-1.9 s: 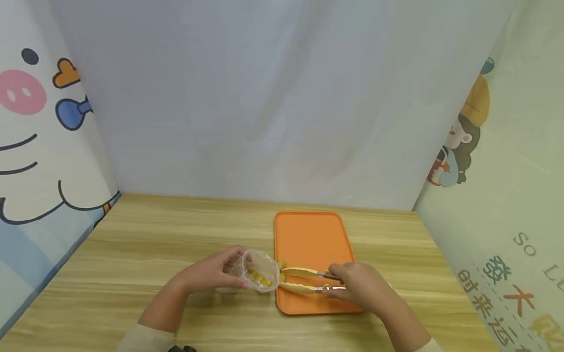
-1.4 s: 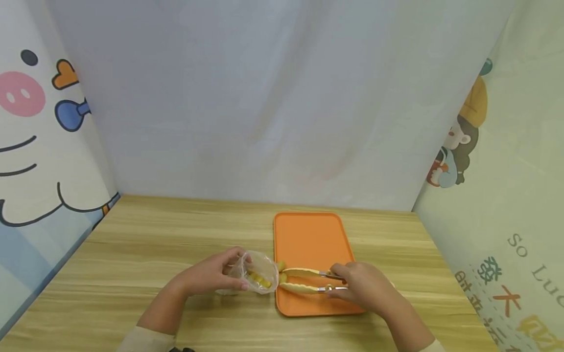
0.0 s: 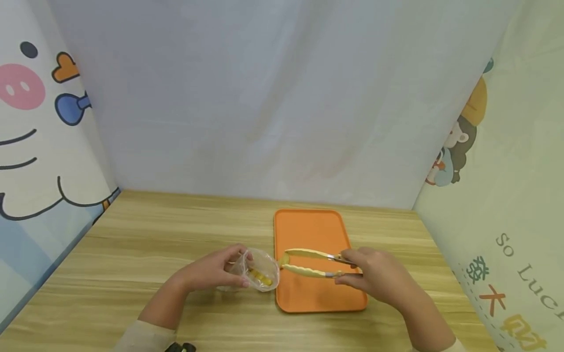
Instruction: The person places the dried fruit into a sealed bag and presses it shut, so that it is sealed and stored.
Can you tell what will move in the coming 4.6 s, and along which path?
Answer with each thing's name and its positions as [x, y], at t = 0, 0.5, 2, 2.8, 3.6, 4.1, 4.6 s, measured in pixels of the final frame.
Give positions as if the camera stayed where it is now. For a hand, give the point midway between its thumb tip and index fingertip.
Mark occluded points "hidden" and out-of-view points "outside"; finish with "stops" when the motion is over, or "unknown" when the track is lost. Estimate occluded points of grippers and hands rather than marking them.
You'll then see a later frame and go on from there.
metal tongs with yellow tips: [335, 266] [325, 267] [321, 254] [333, 252] [328, 265] stops
right hand: [332, 268] [322, 269] [318, 257] [327, 254] [323, 265] stops

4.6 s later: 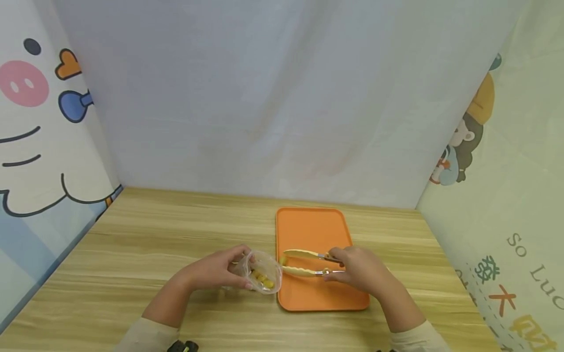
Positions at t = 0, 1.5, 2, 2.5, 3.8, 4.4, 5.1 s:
metal tongs with yellow tips: [329, 265] [328, 264] [331, 262] [335, 260] [326, 263] [317, 269] [322, 267]
yellow dried fruit piece: [284, 260] [284, 259] [286, 254] [289, 250] [274, 255] [265, 264] hidden

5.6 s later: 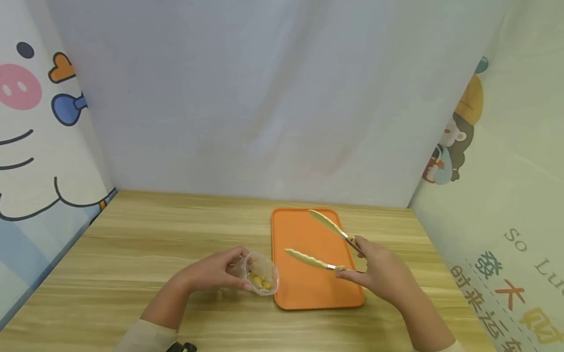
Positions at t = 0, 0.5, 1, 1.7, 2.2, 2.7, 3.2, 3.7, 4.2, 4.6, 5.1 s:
clear zip bag with dried fruit: [255, 274] [255, 273] [254, 273] [254, 273] [254, 270] [249, 261] [259, 262] [279, 267] [281, 272] [282, 275] [290, 274]
metal tongs with yellow tips: [345, 254] [373, 253] [390, 260] [386, 270] stops
left hand: [249, 269] [248, 268] [249, 268] [248, 267] [248, 265] [242, 254] [251, 249] [268, 247] [277, 256] [277, 255] [279, 262]
right hand: [337, 256] [363, 256] [381, 258] [373, 272] [373, 274] [375, 248] [307, 251] [291, 256] [295, 253] [301, 256] [308, 251]

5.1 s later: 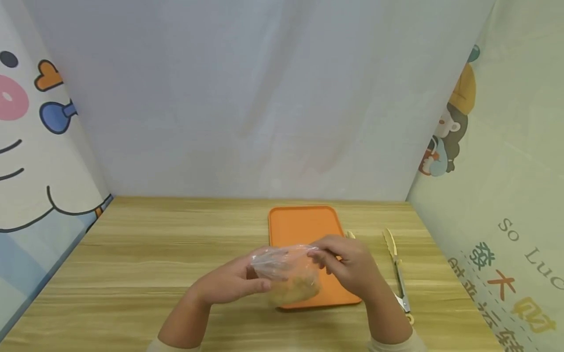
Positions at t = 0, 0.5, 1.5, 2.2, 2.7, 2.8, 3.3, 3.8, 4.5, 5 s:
clear zip bag with dried fruit: [289, 275] [301, 260] [295, 255] [290, 255] [286, 263] [285, 263] [285, 265] [262, 256] [249, 244] [252, 245]
left hand: [278, 263] [274, 285] [260, 276] [262, 269] [257, 243] [257, 244] [257, 247] [241, 227] [219, 212] [215, 211]
right hand: [305, 251] [324, 237] [324, 227] [317, 230] [307, 235] [305, 236] [302, 237] [296, 237] [269, 275] [277, 272]

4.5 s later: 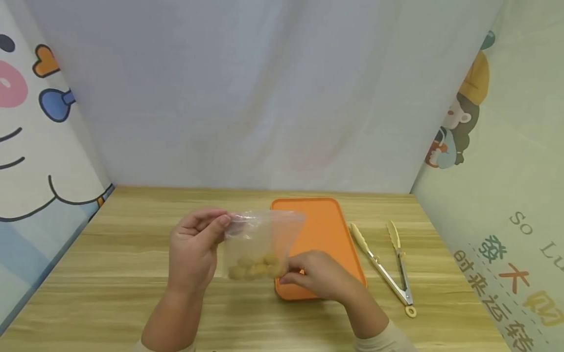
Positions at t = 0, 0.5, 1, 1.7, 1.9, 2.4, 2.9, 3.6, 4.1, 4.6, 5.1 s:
clear zip bag with dried fruit: [258, 245] [261, 247] [257, 245] [263, 258] [269, 260] [274, 263] [282, 298] [290, 300] [289, 297] stops
left hand: [227, 213] [222, 213] [211, 207] [240, 224] [238, 224] [249, 231] [256, 260] [256, 271] stops
right hand: [279, 276] [287, 273] [293, 276] [291, 257] [297, 253] [306, 251] [307, 274] [314, 267] [317, 264] [310, 261] [310, 263]

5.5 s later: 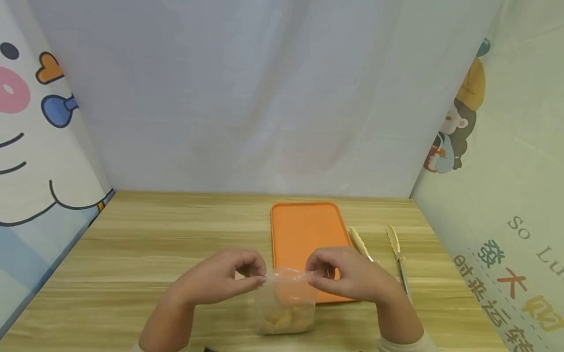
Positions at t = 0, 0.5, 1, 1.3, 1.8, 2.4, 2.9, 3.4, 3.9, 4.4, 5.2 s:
left hand: [262, 274] [260, 275] [268, 277] [270, 277] [272, 277] [276, 278] [281, 280] [285, 279] [276, 274] [260, 268] [254, 265]
right hand: [305, 271] [305, 274] [300, 275] [303, 275] [299, 276] [300, 276] [292, 278] [289, 278] [295, 273] [306, 268] [321, 264]

